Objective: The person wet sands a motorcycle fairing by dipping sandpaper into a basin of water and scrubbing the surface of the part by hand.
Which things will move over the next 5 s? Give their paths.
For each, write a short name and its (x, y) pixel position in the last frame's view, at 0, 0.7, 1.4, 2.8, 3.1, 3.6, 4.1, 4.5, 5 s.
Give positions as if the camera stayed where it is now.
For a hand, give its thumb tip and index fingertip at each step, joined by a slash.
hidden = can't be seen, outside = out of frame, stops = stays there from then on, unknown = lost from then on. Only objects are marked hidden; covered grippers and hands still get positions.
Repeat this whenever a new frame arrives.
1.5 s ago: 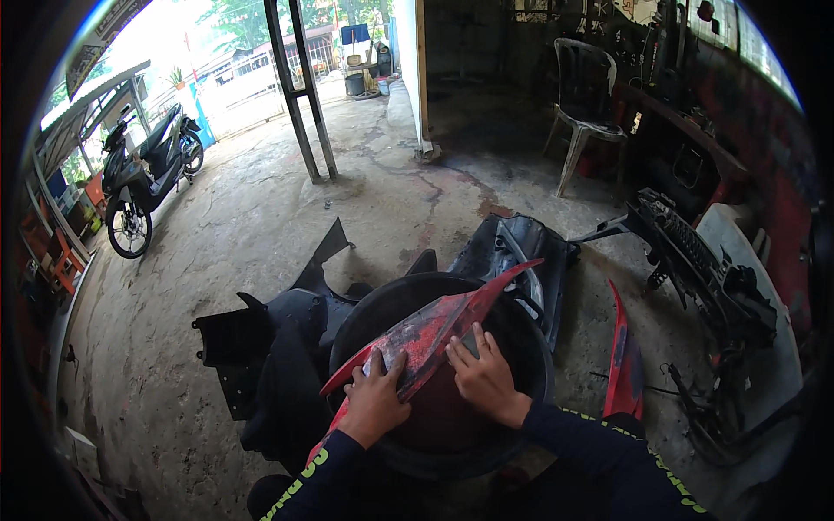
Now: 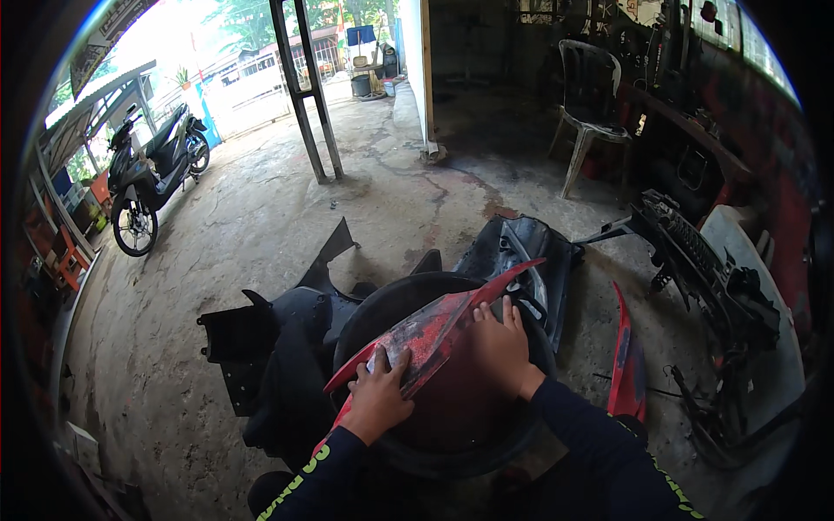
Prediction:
small dark piece of sandpaper: (496, 310) hidden hidden hidden (469, 380) (485, 318) (453, 347) (480, 316) (460, 334)
left hand: (407, 403)/(405, 350) (406, 403)/(403, 350) (410, 403)/(405, 351) (422, 388)/(386, 350) (407, 387)/(379, 347) (408, 401)/(382, 349) stops
right hand: (477, 339)/(469, 315) (483, 361)/(469, 319) (471, 369)/(452, 326) (473, 389)/(477, 383) (474, 375)/(474, 363) (464, 345)/(455, 323) (451, 365)/(439, 347) (465, 342)/(455, 324) (456, 350)/(443, 331)

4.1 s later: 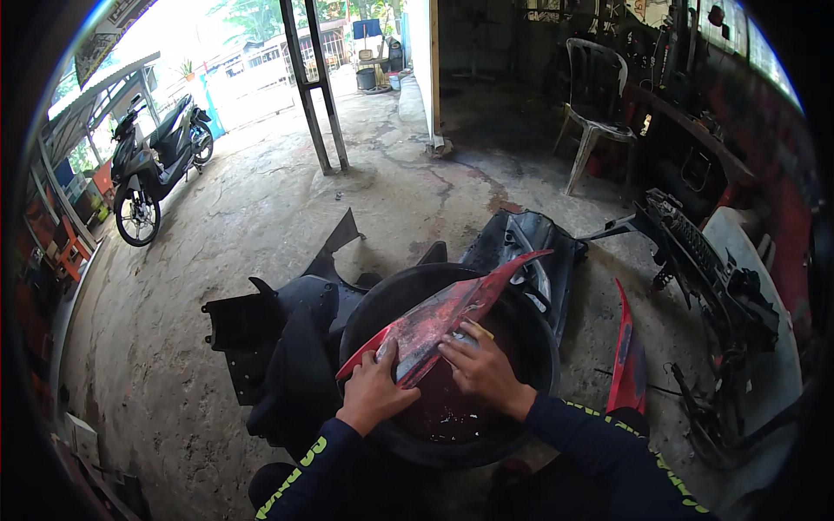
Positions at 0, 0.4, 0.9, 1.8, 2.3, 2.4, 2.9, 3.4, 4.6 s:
small dark piece of sandpaper: (464, 336) (491, 307) (471, 323) (499, 303) (489, 312) (486, 314) (473, 330) (495, 304) (483, 317)
right hand: (462, 354)/(450, 335) (475, 332)/(467, 314) (467, 340)/(455, 320) (479, 331)/(471, 308) (466, 342)/(455, 322) (465, 346)/(454, 327) (453, 363)/(443, 341) (481, 326)/(474, 307) (469, 343)/(463, 319)

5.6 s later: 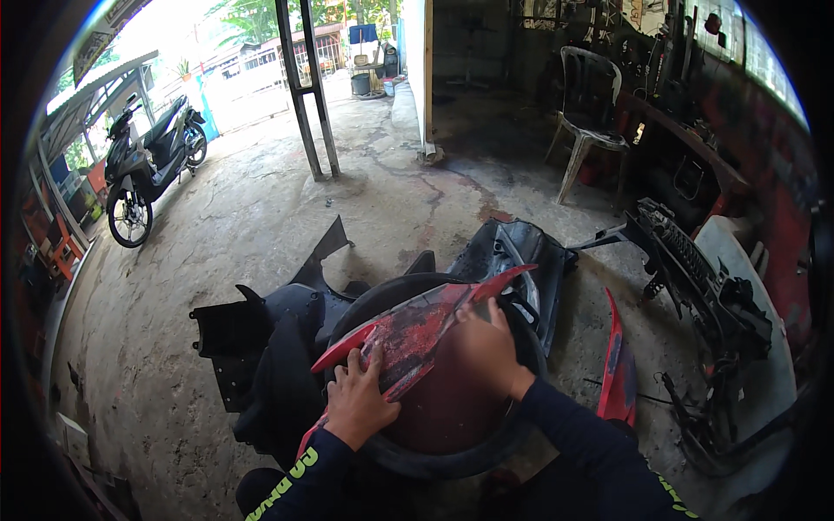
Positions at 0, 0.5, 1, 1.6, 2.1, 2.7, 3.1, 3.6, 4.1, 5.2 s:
scuffed red motorcycle fairing: (408, 339) (404, 336) (405, 336) (406, 338) (407, 337) (406, 336) (402, 338) (399, 339) (403, 340) (390, 346)
small dark piece of sandpaper: (481, 310) hidden hidden hidden (467, 321) (449, 343) (475, 366) (472, 347) (443, 306) (477, 369)
left hand: (389, 401)/(373, 345) (389, 402)/(373, 343) (390, 402)/(373, 344) (393, 402)/(373, 346) (393, 402)/(373, 346) (391, 402)/(369, 347) (388, 397)/(363, 343) (429, 387)/(431, 333) (428, 380)/(432, 335) (424, 394)/(437, 346)
right hand: (457, 339)/(454, 318) (451, 348)/(445, 323) (448, 355)/(443, 329) (453, 353)/(445, 329) (452, 351)/(445, 328) (446, 357)/(439, 335) (482, 348)/(479, 352) (478, 329)/(469, 335) (453, 304)/(444, 300) (471, 353)/(467, 358)

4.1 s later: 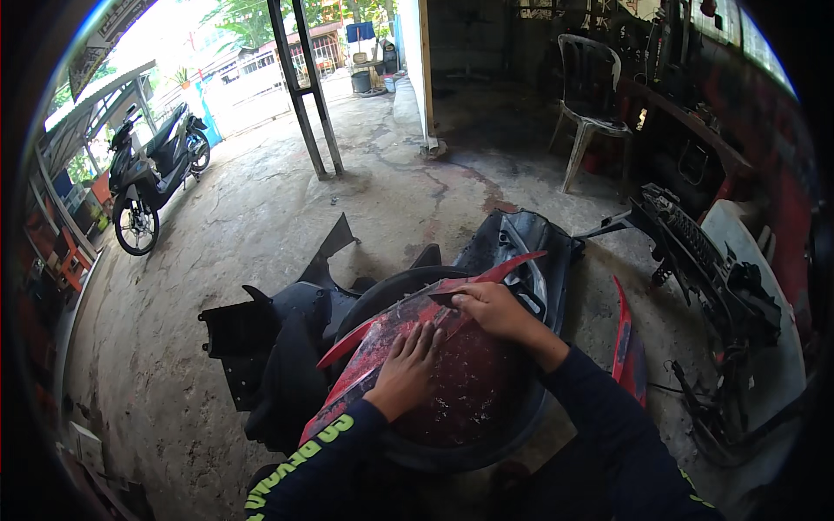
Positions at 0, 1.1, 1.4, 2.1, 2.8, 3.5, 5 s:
scuffed red motorcycle fairing: (409, 333) (396, 340) (395, 340) (395, 341) (397, 338) (397, 342) (425, 338)
small dark piece of sandpaper: (447, 298) (485, 361) (436, 330) (435, 323) (433, 315) (452, 323) hidden
left hand: (435, 372)/(438, 328) (432, 387)/(444, 338) (441, 374)/(450, 336) (430, 383)/(441, 334) (429, 365)/(438, 333) (391, 359)/(369, 346) (420, 358)/(418, 340)
right hand: (457, 296)/(449, 292) (478, 345)/(475, 350) (442, 313)/(440, 311) (477, 379)/(470, 372) (436, 319)/(421, 305) (445, 342)/(437, 320) (461, 320)/(465, 299)

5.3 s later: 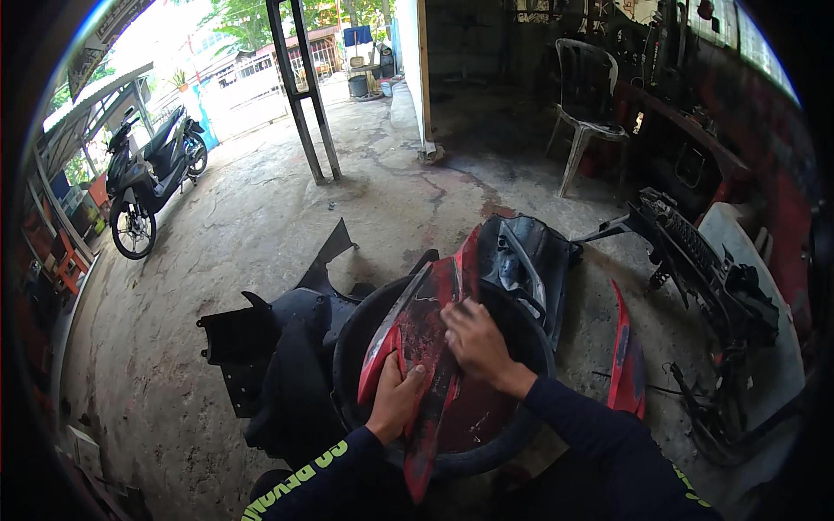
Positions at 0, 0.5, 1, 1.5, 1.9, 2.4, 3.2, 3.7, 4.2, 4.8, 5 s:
scuffed red motorcycle fairing: (425, 344) (419, 353) (410, 349) stops
small dark piece of sandpaper: hidden (446, 343) (438, 365) (432, 369) (449, 336) (452, 345) (454, 337) (452, 340) (449, 349) (457, 333) (450, 348)
left hand: (420, 361)/(416, 347) (417, 392)/(403, 361) (408, 389)/(396, 355) (406, 392)/(394, 356) (411, 387)/(400, 354) (407, 384)/(397, 350) stops
right hand: (449, 332)/(446, 308) (461, 346)/(448, 333) (448, 370)/(438, 356) (443, 375)/(435, 362) (456, 341)/(453, 331) (459, 337)/(453, 329) (459, 331)/(453, 323) (460, 330)/(451, 327) (457, 341)/(449, 337) (462, 335)/(456, 330) (455, 339)/(449, 334)

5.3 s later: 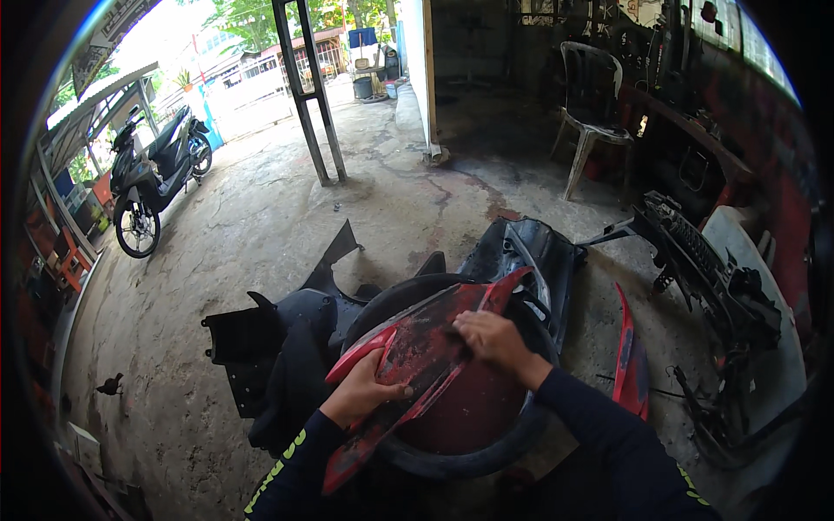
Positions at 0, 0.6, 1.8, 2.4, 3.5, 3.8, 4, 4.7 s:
small dark piece of sandpaper: (456, 335) (448, 356) (440, 374) (426, 394) (426, 382) (434, 363) (444, 344) (443, 350)
left hand: (415, 390)/(402, 353) (420, 396)/(406, 355) (421, 402)/(405, 357) (417, 398)/(402, 354) (414, 397)/(401, 357) (419, 397)/(403, 354) (424, 397)/(403, 353) (430, 406)/(409, 363)
right hand: (462, 332)/(458, 325) (450, 347)/(449, 333) (431, 363)/(435, 343) (428, 366)/(433, 342) (418, 370)/(424, 342) (427, 348)/(433, 332) (433, 336)/(440, 319) (432, 342)/(440, 318)

